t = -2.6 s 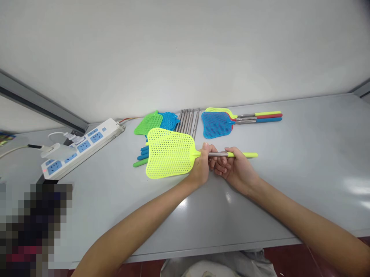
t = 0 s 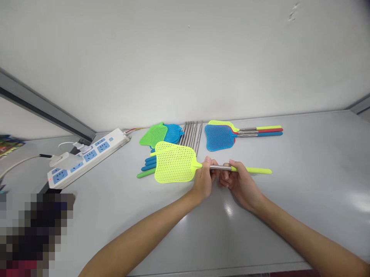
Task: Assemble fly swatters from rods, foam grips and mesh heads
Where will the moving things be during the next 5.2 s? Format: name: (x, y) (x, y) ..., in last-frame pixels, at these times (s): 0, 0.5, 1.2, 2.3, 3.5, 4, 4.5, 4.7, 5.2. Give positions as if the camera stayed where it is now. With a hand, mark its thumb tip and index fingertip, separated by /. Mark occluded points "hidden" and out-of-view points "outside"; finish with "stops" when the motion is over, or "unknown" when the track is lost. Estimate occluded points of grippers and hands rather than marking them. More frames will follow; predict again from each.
yellow fly swatter: (207, 167) (206, 166) (214, 154) (249, 138) (230, 144) (232, 150) stops
left hand: (207, 156)/(215, 177) (208, 155)/(217, 175) (225, 165)/(228, 172) (232, 176)/(228, 187) (232, 176)/(228, 186) (232, 176)/(229, 186) (231, 176)/(228, 186) (231, 175)/(227, 186) (215, 167)/(216, 163)
right hand: (230, 161)/(230, 179) (231, 154)/(229, 167) (236, 149)/(234, 150) (268, 138)/(266, 137) (246, 146)/(237, 143) (243, 147)/(236, 145) (242, 146)/(234, 147) stops

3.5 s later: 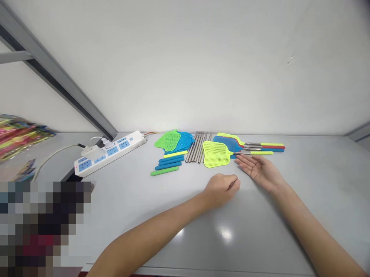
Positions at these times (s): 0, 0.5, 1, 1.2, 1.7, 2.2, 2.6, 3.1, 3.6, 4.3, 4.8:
yellow fly swatter: (237, 153) (238, 159) (238, 159) (238, 160) (238, 159) (252, 155) stops
metal rod: (208, 145) (208, 145) (208, 145) (208, 145) (208, 145) (208, 145) (208, 145) (207, 146) (210, 148) (207, 150) (217, 152)
left hand: (239, 181)/(234, 191) (239, 182)/(234, 191) (238, 182)/(233, 191) (237, 181)/(233, 191) (223, 172)/(224, 169) (229, 174)/(233, 175) (228, 174)/(232, 177) (224, 172)/(223, 164) (215, 171)/(221, 169) (213, 170)/(217, 162) (219, 172)/(222, 174)
right hand: (252, 157)/(244, 153) (249, 158)/(242, 155) (248, 157)/(241, 156) (248, 157)/(241, 157) (246, 158)/(240, 156) (256, 153)/(254, 153) (255, 151)/(253, 150) (258, 150)/(255, 150) (262, 150)/(259, 149) stops

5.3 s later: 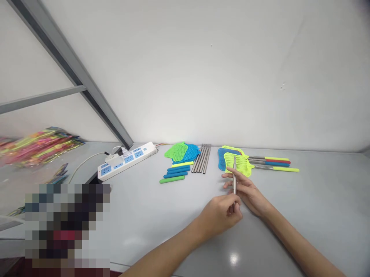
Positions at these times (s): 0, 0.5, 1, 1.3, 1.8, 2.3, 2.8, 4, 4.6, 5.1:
metal rod: (235, 182) (237, 188) (236, 186) (236, 185) (237, 187) (240, 186) (240, 186) (236, 181) (234, 174) (226, 167)
green foam grip: (172, 179) (172, 179) (172, 179) (172, 179) (171, 178) (196, 173) (215, 197) (212, 198) (213, 192) (212, 186)
left hand: (235, 208)/(239, 211) (240, 213)/(243, 216) (206, 178)/(207, 181) (184, 177)/(185, 178) (180, 180)/(185, 178) (205, 172)/(208, 171) (218, 179)/(220, 180) (214, 179)/(218, 179) (217, 180)/(222, 186) (214, 178)/(221, 183)
right hand: (233, 182)/(228, 169) (234, 184)/(230, 173) (234, 178)/(229, 170) (234, 176)/(232, 164) (236, 172)/(230, 173) (238, 171)/(234, 175) (234, 173)/(229, 178) (241, 169)/(236, 175) (246, 168)/(240, 173) (236, 159)/(231, 166)

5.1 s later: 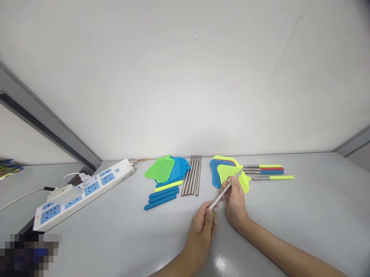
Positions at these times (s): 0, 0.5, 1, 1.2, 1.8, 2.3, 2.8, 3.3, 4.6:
metal rod: (225, 190) (227, 190) (227, 195) (221, 193) (231, 192) (236, 194) (233, 197) (233, 201) (234, 206)
green foam grip: (212, 221) (212, 223) (217, 231) (214, 228) (216, 226) (217, 224) (217, 224) (220, 226) (220, 229)
left hand: (212, 206)/(221, 209) (212, 207)/(219, 204) (219, 214)/(227, 214) (215, 211)/(223, 221) (223, 218)/(222, 207) (225, 219)/(225, 217) (223, 217)/(226, 227) (223, 218)/(226, 232) (225, 221)/(226, 239)
right hand: (234, 176)/(229, 185) (232, 177)/(229, 188) (226, 179)/(225, 194) (217, 186)/(218, 200) (233, 180)/(229, 190) (241, 178)/(235, 195) (226, 186)/(227, 207) (233, 180)/(234, 196) (230, 189)/(232, 208)

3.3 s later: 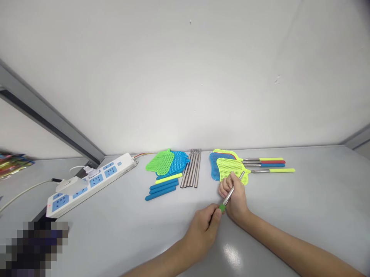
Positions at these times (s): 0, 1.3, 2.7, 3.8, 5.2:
green foam grip: (217, 216) (216, 219) (218, 216) (220, 213) (221, 205)
left hand: (220, 209)/(223, 222) (222, 212)/(223, 229) (224, 213)/(226, 220) (219, 211)/(219, 230) (217, 206)/(220, 222)
right hand: (231, 173)/(232, 188) (228, 182)/(230, 200) (230, 172)/(232, 187) (235, 165)/(243, 186) (231, 163)/(242, 179)

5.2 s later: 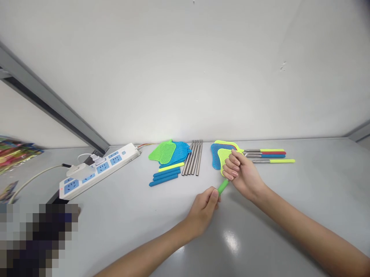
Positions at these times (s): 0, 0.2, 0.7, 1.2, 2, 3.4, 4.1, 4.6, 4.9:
metal rod: (232, 174) (238, 170) (238, 173) (238, 175) (238, 174) (214, 187) (220, 183) (215, 184) (217, 183)
green foam grip: (220, 190) (224, 186) (224, 188) (224, 188) (223, 188) (227, 203) (236, 193) (224, 198) (227, 196)
left hand: (217, 190)/(218, 205) (219, 191)/(220, 203) (217, 191)/(217, 208) (217, 193)/(215, 210) (215, 188)/(215, 205) (217, 193)/(218, 215) (216, 192)/(216, 211) (217, 192)/(219, 207) (219, 196)/(224, 197)
right hand: (231, 151)/(241, 165) (239, 145)/(249, 160) (239, 147)/(248, 163) (241, 150)/(249, 167) (243, 149)/(249, 165) (210, 179)/(205, 174) (216, 180)/(205, 171) (214, 179)/(206, 163) (212, 181)/(206, 163)

